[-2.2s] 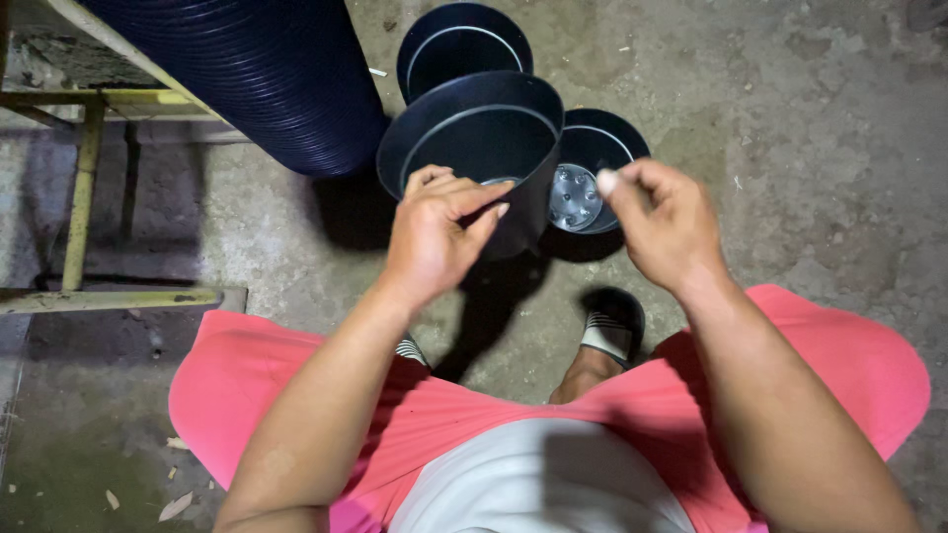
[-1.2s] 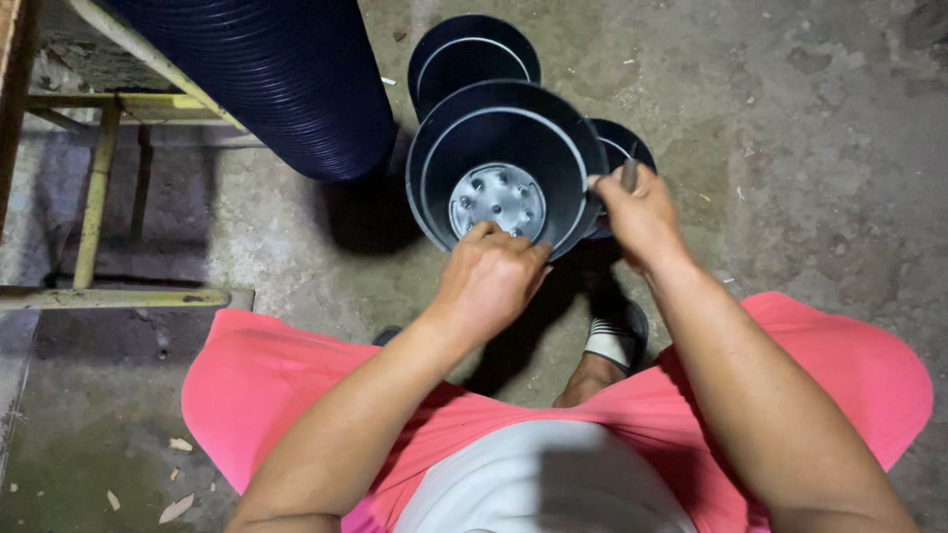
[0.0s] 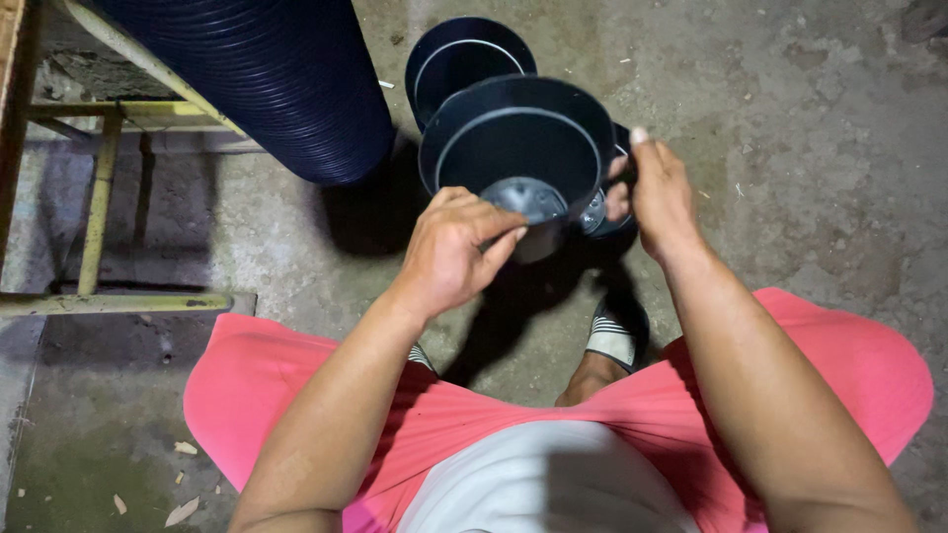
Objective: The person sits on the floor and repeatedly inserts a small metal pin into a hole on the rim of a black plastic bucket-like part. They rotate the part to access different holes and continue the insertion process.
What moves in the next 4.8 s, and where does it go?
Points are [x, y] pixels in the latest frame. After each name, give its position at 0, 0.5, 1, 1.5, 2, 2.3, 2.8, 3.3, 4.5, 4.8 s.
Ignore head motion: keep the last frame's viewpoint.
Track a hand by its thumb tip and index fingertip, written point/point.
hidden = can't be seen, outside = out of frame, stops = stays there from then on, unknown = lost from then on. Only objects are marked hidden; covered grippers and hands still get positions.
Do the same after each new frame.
black plastic pot: [515, 166] [498, 203] [497, 206] [484, 193] [512, 193] [489, 147] [479, 75] stops
black plastic pot: [610, 190] [610, 190] [610, 190] [610, 190] [610, 190] [610, 190] [610, 190] [607, 177] [672, 159] [569, 201]
small metal pin tool with handle: [627, 163] [551, 230] [550, 233] [549, 242] [574, 245] [628, 224] [637, 207] [677, 179] [649, 193] [582, 225]
left hand: [521, 235]/[522, 224] [511, 219]/[510, 207] [514, 223]/[513, 206] [524, 247]/[530, 230] [508, 250]/[522, 231] [487, 187]/[493, 166] [516, 133]/[515, 112] [594, 239]/[580, 240] [533, 187]/[534, 172] [530, 214]/[531, 196]
right hand: [636, 138]/[624, 160] [536, 234]/[538, 211] [534, 236]/[535, 216] [534, 246]/[545, 231] [552, 250]/[549, 239] [611, 234]/[612, 221] [620, 210]/[624, 193] [658, 172]/[669, 160] [625, 185]/[625, 168] [563, 224]/[564, 202]

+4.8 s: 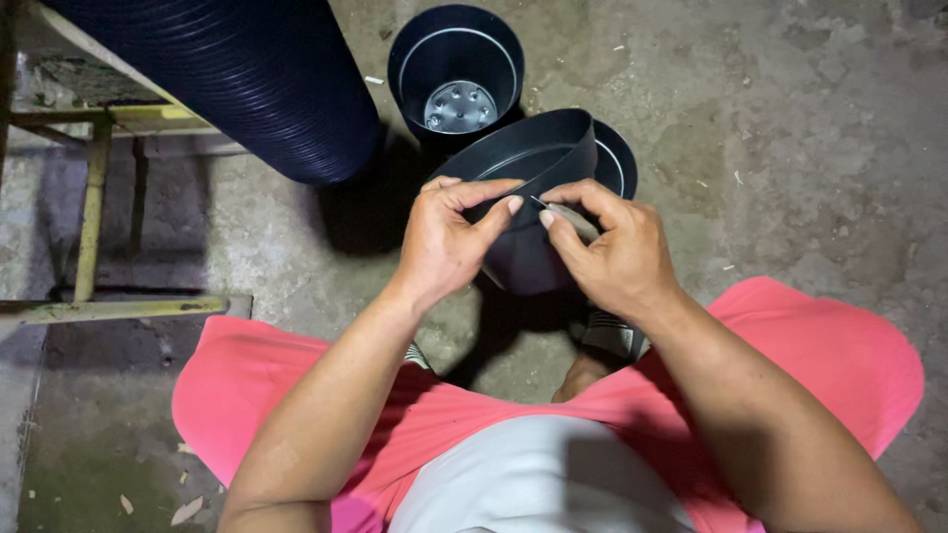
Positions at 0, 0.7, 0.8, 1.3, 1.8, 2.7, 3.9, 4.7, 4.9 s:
black plastic pot: [521, 197] [504, 206] [506, 207] [477, 206] [439, 143] [501, 133] [490, 198] [489, 205] [487, 206]
small metal pin tool with handle: [569, 218] [560, 221] [560, 221] [538, 236] [645, 183] [644, 160] [559, 215] [545, 228] [544, 228]
left hand: [518, 208]/[519, 189] [517, 216]/[520, 198] [519, 217]/[521, 198] [517, 236]/[522, 222] [475, 201]/[481, 181] [529, 256]/[541, 235] [504, 202]/[509, 181] [509, 218]/[512, 197] [508, 221]/[510, 200]
right hand: [550, 217]/[551, 194] [541, 223]/[542, 203] [541, 222]/[545, 204] [522, 233]/[538, 219] [614, 171]/[617, 186] [600, 166]/[620, 168] [545, 218]/[548, 197] [530, 229]/[529, 208] [530, 230]/[529, 210]

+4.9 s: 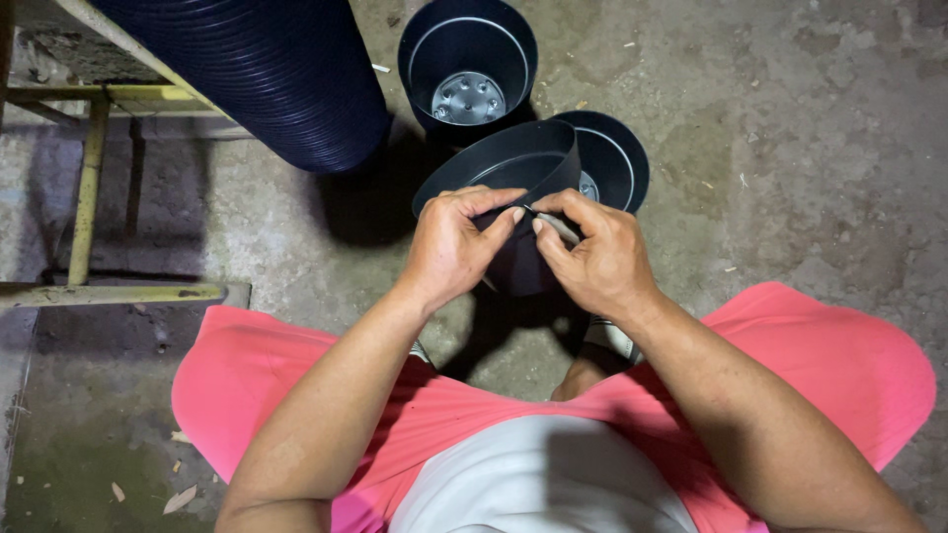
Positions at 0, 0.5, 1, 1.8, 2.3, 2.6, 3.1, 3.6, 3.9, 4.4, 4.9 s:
black plastic pot: [505, 201] [484, 172] [493, 163] [505, 147] [532, 131] [532, 131] [504, 155] [495, 200] [493, 204] [490, 203] [481, 201]
small metal pin tool with handle: [554, 225] [551, 226] [623, 190] [617, 174] [653, 146] [655, 144] [626, 158] [549, 219] [544, 223] [542, 227] [542, 234]
left hand: [518, 216]/[521, 196] [527, 234]/[541, 206] [500, 211]/[514, 183] [528, 254]/[539, 241] [516, 249]/[527, 233] [513, 250]/[523, 234] [516, 219]/[518, 206] [504, 212]/[507, 194] [510, 211]/[513, 191] [507, 219]/[513, 198] [524, 237]/[532, 213]
right hand: [540, 226]/[540, 206] [536, 225]/[548, 209] [602, 184]/[596, 190] [579, 181]/[593, 183] [614, 150]/[620, 147] [615, 148]/[621, 142] [628, 129]/[616, 151] [531, 219]/[535, 198] [531, 225]/[531, 204] [529, 228]/[528, 209] [529, 235]/[542, 224]

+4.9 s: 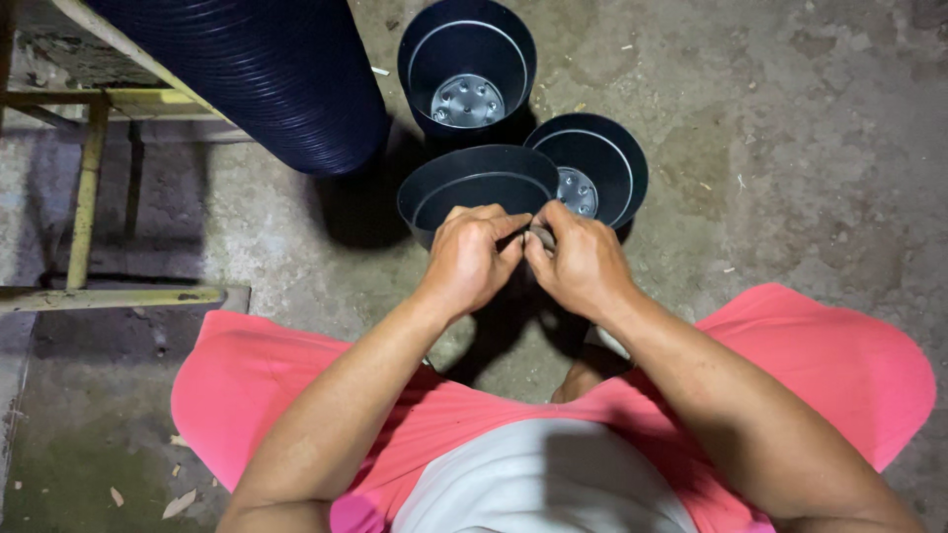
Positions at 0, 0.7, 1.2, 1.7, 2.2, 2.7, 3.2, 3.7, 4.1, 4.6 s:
black plastic pot: [480, 204] [480, 92] [468, 63] stops
black plastic pot: [591, 170] [591, 170] [591, 170] [591, 177] [595, 169] [597, 185] [556, 202] [546, 201] [511, 200] [507, 175]
small metal pin tool with handle: [541, 237] [606, 230] [665, 180] [691, 167] [688, 161] [626, 189] [585, 210] [583, 218] [558, 229] [643, 185]
left hand: [523, 240]/[530, 216] [485, 151]/[496, 131] [564, 204]/[561, 187] [588, 235]/[583, 235] [590, 224]/[588, 221] [551, 179]/[554, 163] [536, 207]/[537, 183] [541, 218]/[545, 196] [538, 232]/[544, 214] [513, 206]/[515, 187]
right hand: [528, 238]/[541, 227] [593, 238]/[592, 220] [647, 176]/[654, 163] [674, 156]/[684, 148] [674, 150]/[686, 143] [608, 185]/[610, 165] [566, 210]/[569, 192] [567, 220]/[573, 204] [543, 227]/[558, 215] [616, 182]/[604, 186]

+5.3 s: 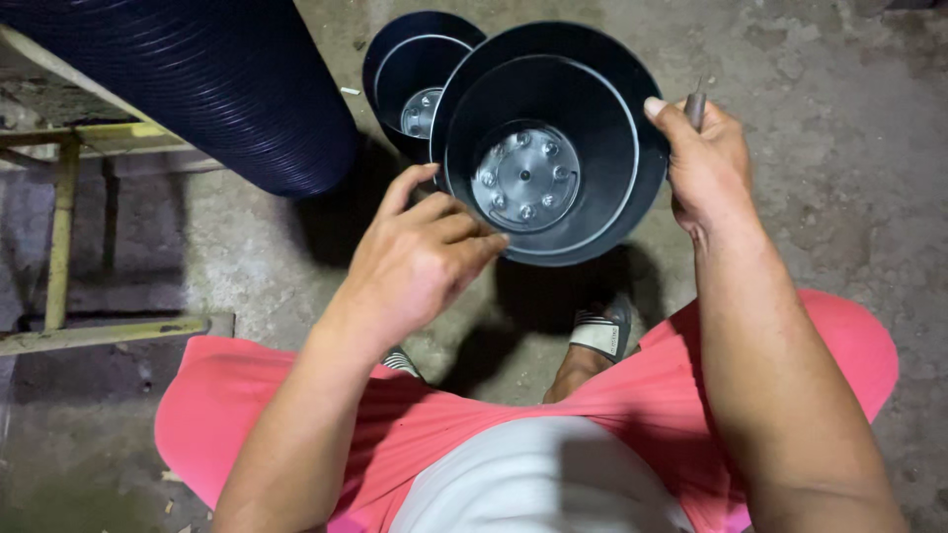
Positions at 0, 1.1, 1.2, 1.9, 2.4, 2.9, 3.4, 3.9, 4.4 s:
black plastic pot: [548, 144] [479, 221] [476, 222] [450, 203] [454, 193] [455, 171] [507, 154] [495, 150] [505, 154]
small metal pin tool with handle: [695, 111] [527, 226] [527, 228] [524, 233] [527, 231] [603, 171] [634, 137] [613, 151] [621, 142]
left hand: [486, 260]/[499, 243] [486, 221]/[486, 202] [488, 222]/[488, 203] [491, 231]/[495, 211] [501, 242]/[505, 218] [504, 236]/[511, 204] [501, 266]/[514, 244] [495, 258]/[498, 248] [494, 260]/[499, 250]
right hand: [656, 108]/[666, 135] [511, 227]/[511, 209] [512, 228]/[512, 211] [510, 234]/[517, 220] [513, 233]/[521, 222] [573, 171]/[583, 184] [596, 133]/[611, 154] [581, 156]/[589, 158] [588, 142]/[592, 148]

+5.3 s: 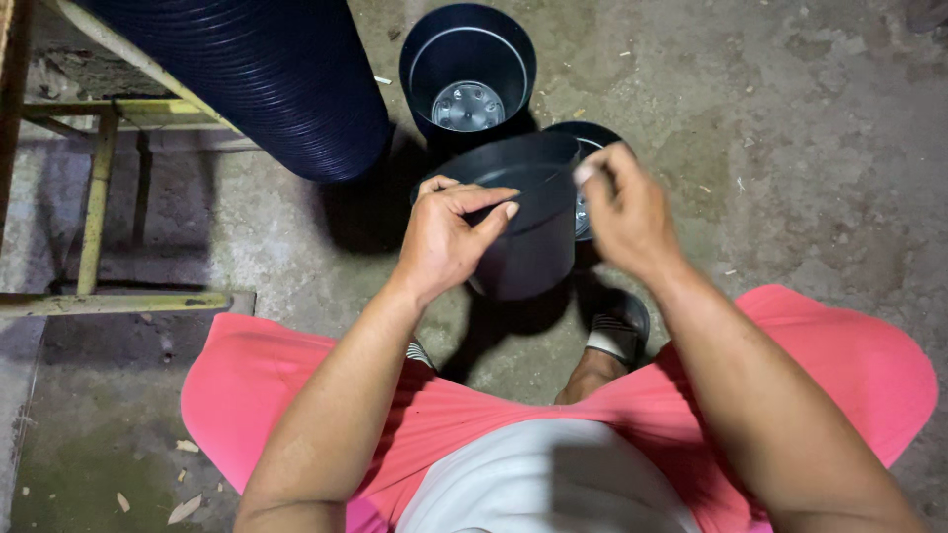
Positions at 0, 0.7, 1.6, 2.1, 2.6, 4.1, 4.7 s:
black plastic pot: [511, 212] [510, 218] [487, 207] [509, 206] [474, 21] [475, 73] [475, 73]
black plastic pot: [588, 170] [588, 170] [588, 170] [588, 170] [588, 170] [580, 179] [600, 213]
small metal pin tool with handle: [604, 178] [555, 229] [548, 240] [594, 235] [633, 209] [664, 175] [648, 177]
left hand: [512, 215]/[513, 199] [515, 220]/[518, 204] [531, 242]/[537, 226] [506, 239]/[515, 220] [489, 113]/[498, 97] [590, 231]/[588, 224] [560, 178]/[562, 165]
right hand: [587, 174]/[589, 174] [540, 228]/[542, 211] [536, 240]/[549, 226] [574, 243]/[569, 232] [613, 207]/[618, 197] [648, 173]/[651, 163] [629, 171]/[630, 152]

